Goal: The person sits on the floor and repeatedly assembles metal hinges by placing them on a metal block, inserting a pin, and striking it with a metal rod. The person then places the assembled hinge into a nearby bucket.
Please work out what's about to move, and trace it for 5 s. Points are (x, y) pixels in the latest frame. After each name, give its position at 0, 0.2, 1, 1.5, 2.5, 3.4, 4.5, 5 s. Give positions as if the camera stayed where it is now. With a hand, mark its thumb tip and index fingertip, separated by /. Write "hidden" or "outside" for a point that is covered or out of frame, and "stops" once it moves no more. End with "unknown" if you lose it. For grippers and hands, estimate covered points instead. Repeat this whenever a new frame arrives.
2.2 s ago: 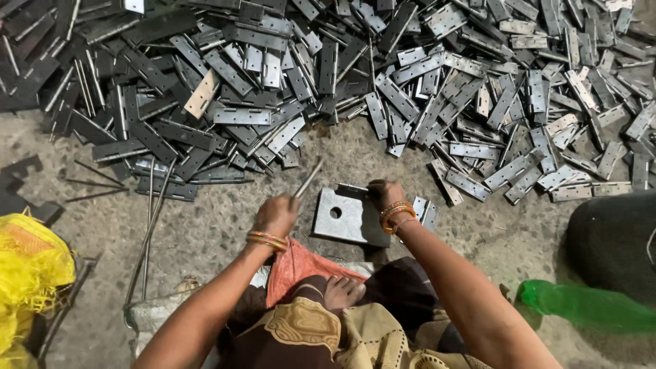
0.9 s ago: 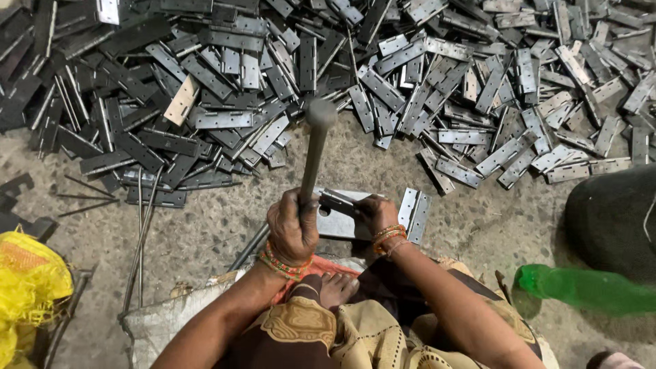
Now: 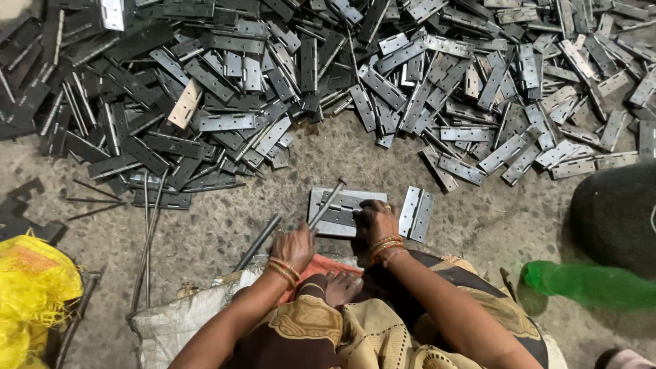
steel striking rod with bolt head: (324, 207) (316, 206) (359, 222) (362, 203) (331, 218) (452, 131) (407, 195) (434, 168)
greenish steel hinge: (343, 210) (340, 209) (379, 215) (381, 213) (390, 200) (387, 197) stops
left hand: (316, 229)/(303, 230) (308, 229)/(297, 231) (332, 233)/(325, 233) (335, 220)/(330, 216) (308, 238)/(301, 238) (332, 179)/(327, 172) (359, 213)/(356, 205) (363, 198)/(363, 182)
right hand: (356, 218)/(357, 215) (352, 226)/(361, 207) (385, 225)/(398, 212) (385, 223)/(399, 210) (392, 195)/(395, 184) (375, 197)/(376, 184) stops

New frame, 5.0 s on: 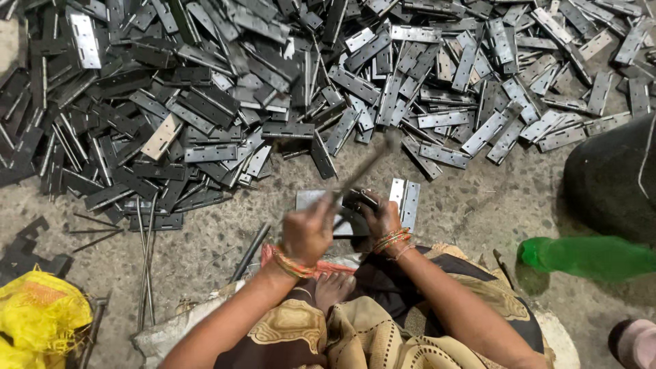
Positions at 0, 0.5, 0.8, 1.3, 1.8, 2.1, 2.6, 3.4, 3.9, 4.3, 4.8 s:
steel striking rod with bolt head: (361, 171) (330, 155) (340, 199) (241, 219) (253, 235) stops
greenish steel hinge: (360, 200) (359, 201) (360, 202) (409, 206) stops
gray steel hinge: hidden hidden (276, 177) (276, 177) (276, 177) (282, 168) (292, 175) (323, 188) (321, 180) (358, 215) (356, 215)
left hand: (336, 206)/(334, 190) (315, 207)/(311, 192) (326, 221)/(323, 212) (232, 241)/(228, 238) (251, 217)/(248, 213) (280, 183)/(281, 169) (288, 188)/(282, 169) (314, 214)/(308, 205) (316, 201)/(306, 190) (344, 240)/(339, 228) (341, 231)/(341, 233)
right hand: (361, 206)/(360, 191) (361, 208)/(359, 191) (358, 209)/(356, 193) (408, 196)/(415, 192) (408, 187)/(415, 174) (391, 209)/(390, 198) (374, 230)/(369, 222) (361, 229)/(359, 221) (354, 235)/(353, 225) (352, 221)/(353, 223) (354, 221)/(353, 215)

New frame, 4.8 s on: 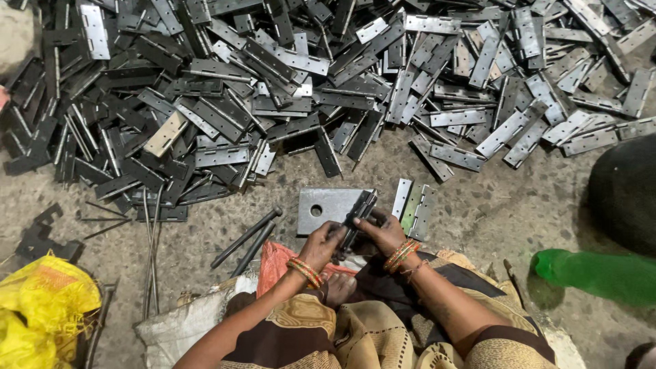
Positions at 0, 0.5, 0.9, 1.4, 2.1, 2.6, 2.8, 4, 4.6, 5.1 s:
steel striking rod with bolt head: (246, 238) (246, 238) (246, 238) (246, 238) (246, 238) (246, 238) (246, 238) (246, 238) (250, 230) (252, 221)
gray steel hinge: (357, 218) (350, 225) (362, 223) (377, 218) (383, 218) (374, 214) (368, 211) (350, 221) (352, 205) (348, 205)
dark steel hinge: (328, 154) (328, 154) (328, 154) (328, 154) (317, 147) (292, 164) stops
left hand: (344, 230)/(344, 232) (334, 225)/(344, 231) (344, 227)/(345, 237) (327, 177)/(318, 171) (317, 168)/(309, 156) (288, 171)/(278, 167) (302, 186)/(292, 178) (337, 211)/(342, 196) (231, 255)/(225, 243) (237, 246)/(231, 239)
right hand: (358, 221)/(358, 214) (360, 222)/(362, 226) (365, 215)/(370, 214) (375, 212)/(382, 207) (375, 212)/(390, 206) (374, 211)/(377, 205) (373, 209)/(375, 204) (353, 224)/(352, 212) (354, 211)/(352, 195) (348, 212)/(344, 197)

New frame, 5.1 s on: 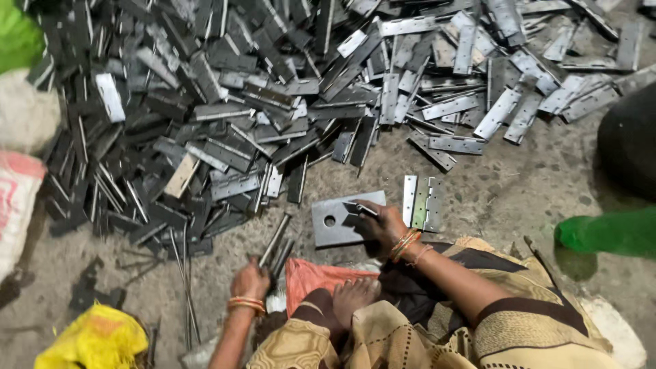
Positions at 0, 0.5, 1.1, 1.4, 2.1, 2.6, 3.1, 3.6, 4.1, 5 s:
steel striking rod with bolt head: (274, 242) (93, 269) (239, 177) (340, 218) (270, 234) (278, 242) stops
gray steel hinge: (360, 209) (359, 210) (358, 213) (362, 213) (433, 198) stops
dark steel hinge: (297, 181) (297, 181) (297, 181) (297, 181) (297, 181) (297, 181) (297, 181) (306, 182) (309, 181) (371, 205)
left hand: (264, 268)/(258, 263) (204, 266)/(218, 247) (267, 229)/(269, 217) (325, 243)/(321, 239) (261, 255)/(257, 254) (283, 219)/(281, 209) (297, 186)/(290, 173) (306, 205)/(294, 188) (310, 185)/(309, 181) (367, 233)/(360, 223)
right hand: (363, 217)/(356, 203) (359, 216)/(352, 202) (360, 218)/(351, 203) (360, 218)/(353, 204) (437, 181)/(449, 182) (436, 173)/(433, 165) (391, 226)/(385, 217) (386, 224)/(383, 215) (381, 225)/(379, 218) (373, 213)/(369, 218)

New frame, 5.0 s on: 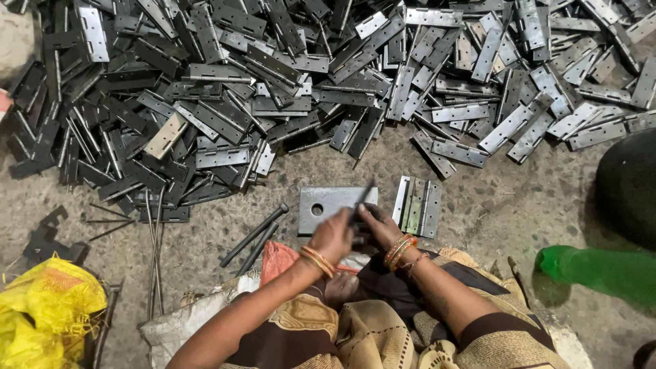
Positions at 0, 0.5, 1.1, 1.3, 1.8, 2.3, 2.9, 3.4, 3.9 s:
steel striking rod with bolt head: (254, 235) (254, 235) (254, 235) (254, 235) (254, 235) (256, 224) (251, 211) (305, 173) (297, 124)
dark steel hinge: (362, 203) (389, 186) (340, 173) stops
left hand: (352, 229)/(347, 218) (275, 227)/(268, 215) (255, 246)/(249, 232) (255, 245)/(250, 231) (253, 244)/(250, 230) (248, 245)/(251, 230) (257, 229)/(257, 227) (301, 199)/(304, 196) (300, 172)/(296, 143)
right hand: (362, 210)/(356, 214) (387, 188)/(395, 175) (353, 186)/(350, 162) (350, 187)/(345, 162) (350, 186)/(343, 163) (347, 185)/(341, 163) (348, 175)/(346, 164) stops

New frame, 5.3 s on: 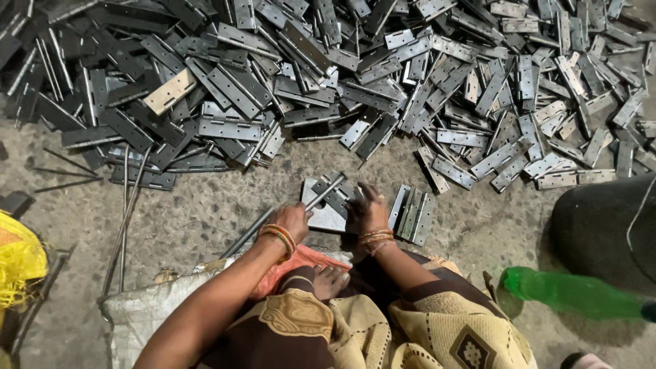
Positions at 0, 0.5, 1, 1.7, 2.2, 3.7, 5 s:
steel striking rod with bolt head: (322, 195) (320, 178) (311, 184) (277, 196) (269, 199) (344, 193) (354, 202)
dark steel hinge: (335, 196) (338, 187) (332, 181) (368, 209) (381, 200) (347, 202) (351, 203)
left hand: (309, 209)/(301, 209) (303, 208)/(301, 206) (302, 203)/(300, 197) (276, 216)/(268, 219) (265, 220)/(258, 220) (320, 216)/(319, 206) (330, 224)/(334, 209)
right hand: (348, 204)/(352, 197) (353, 198)/(355, 189) (341, 186)/(348, 179) (363, 217)/(377, 204) (384, 198)/(384, 200) (343, 208)/(348, 196) (347, 206)/(352, 193)

